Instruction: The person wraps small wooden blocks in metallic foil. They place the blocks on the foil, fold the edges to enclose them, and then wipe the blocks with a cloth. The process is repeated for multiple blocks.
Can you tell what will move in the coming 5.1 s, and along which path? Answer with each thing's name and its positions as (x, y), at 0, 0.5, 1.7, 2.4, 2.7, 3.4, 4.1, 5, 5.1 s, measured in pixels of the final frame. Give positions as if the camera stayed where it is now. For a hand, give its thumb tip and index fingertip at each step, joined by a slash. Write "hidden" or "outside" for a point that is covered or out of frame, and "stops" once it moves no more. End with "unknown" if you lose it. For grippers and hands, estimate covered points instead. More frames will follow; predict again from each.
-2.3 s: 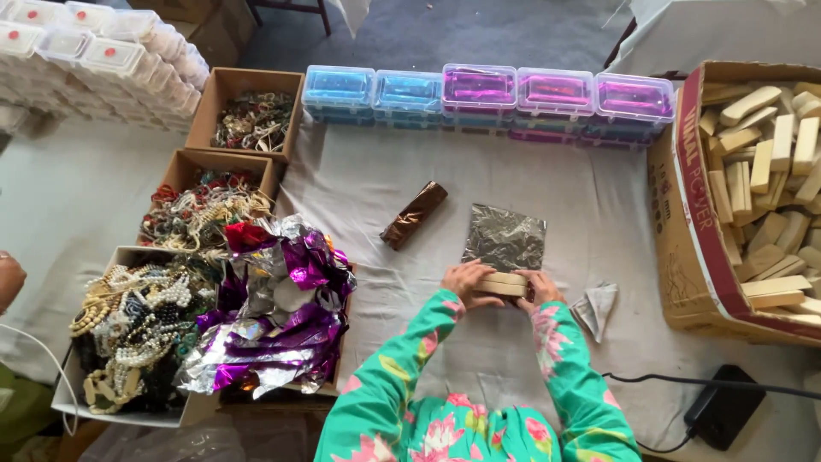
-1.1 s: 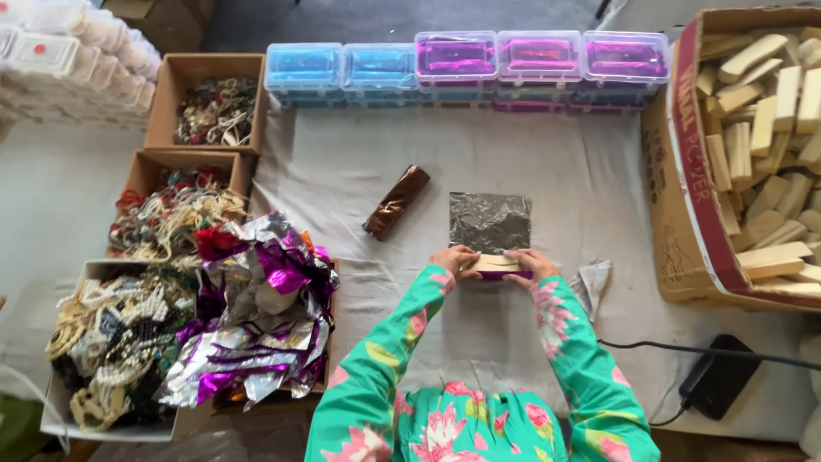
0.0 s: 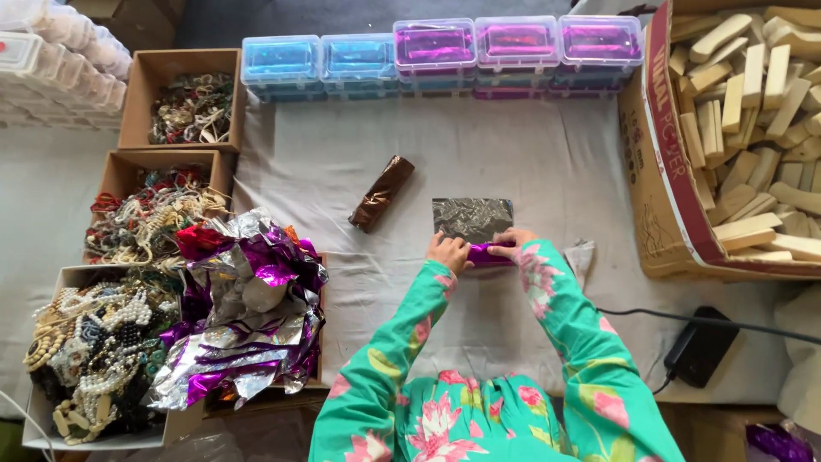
purple and silver foil sheet: (473, 230) (474, 233) (474, 229) (474, 232) (476, 235) (474, 233) (472, 242) (480, 247) (479, 246)
left hand: (471, 265)/(466, 247) (462, 267)/(468, 247) (454, 264)/(465, 224) (457, 228)/(457, 211) (465, 235)/(462, 223) (467, 239)/(470, 226) (455, 246)/(463, 235) (467, 245)/(472, 234) (464, 248)/(472, 232)
right hand: (489, 252)/(493, 243) (473, 273)/(478, 249) (486, 263)/(480, 232) (485, 264)/(480, 233) (486, 259)/(481, 231) (480, 246)/(493, 186) (485, 249)/(484, 220) (484, 244)/(484, 237) (485, 244)/(485, 237)

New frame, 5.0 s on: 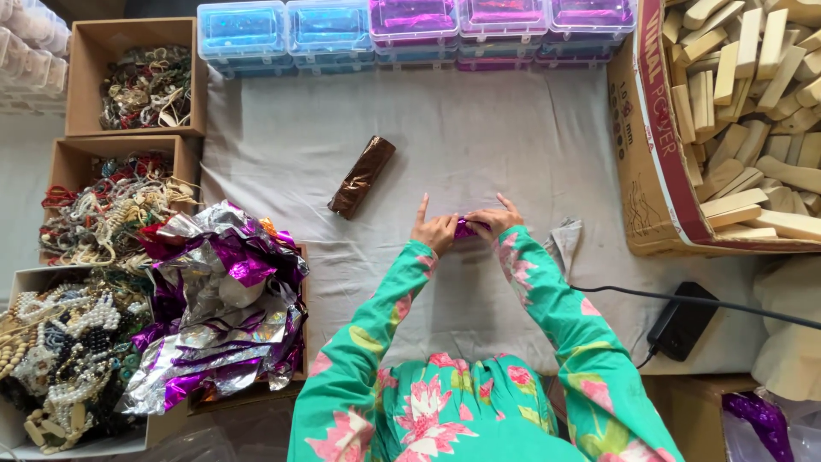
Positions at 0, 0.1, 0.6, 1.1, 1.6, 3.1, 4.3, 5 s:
purple and silver foil sheet: (463, 228) (462, 227) (466, 217) (454, 215) (396, 188) (388, 182) (380, 189) (380, 189)
small grey cloth: (564, 244) (564, 244) (564, 244) (564, 244) (564, 244) (564, 244) (567, 237) (455, 247)
left hand: (450, 226)/(455, 213) (446, 229)/(454, 212) (446, 239)/(446, 210) (437, 238)/(431, 212) (393, 212)/(377, 191) (376, 196)/(367, 189) (471, 281)/(473, 264) (427, 233)/(435, 234)
right hand: (467, 224)/(467, 217) (468, 224)/(468, 217) (501, 190)/(514, 181) (513, 193)/(521, 183) (495, 222)/(499, 211) (495, 224)/(499, 215) (562, 240)/(568, 235) (477, 238)/(473, 227)

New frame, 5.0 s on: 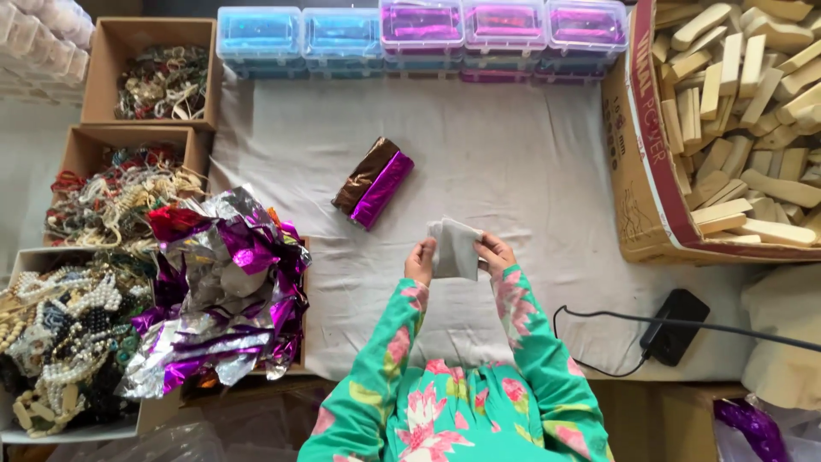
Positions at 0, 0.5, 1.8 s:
small grey cloth: (454, 249) (475, 246) (497, 259)
left hand: (426, 236)/(434, 238) (461, 253)/(452, 240) (494, 258)/(482, 237)
right hand: (476, 243)/(472, 232) (486, 245)/(486, 231) (503, 264)/(499, 251)

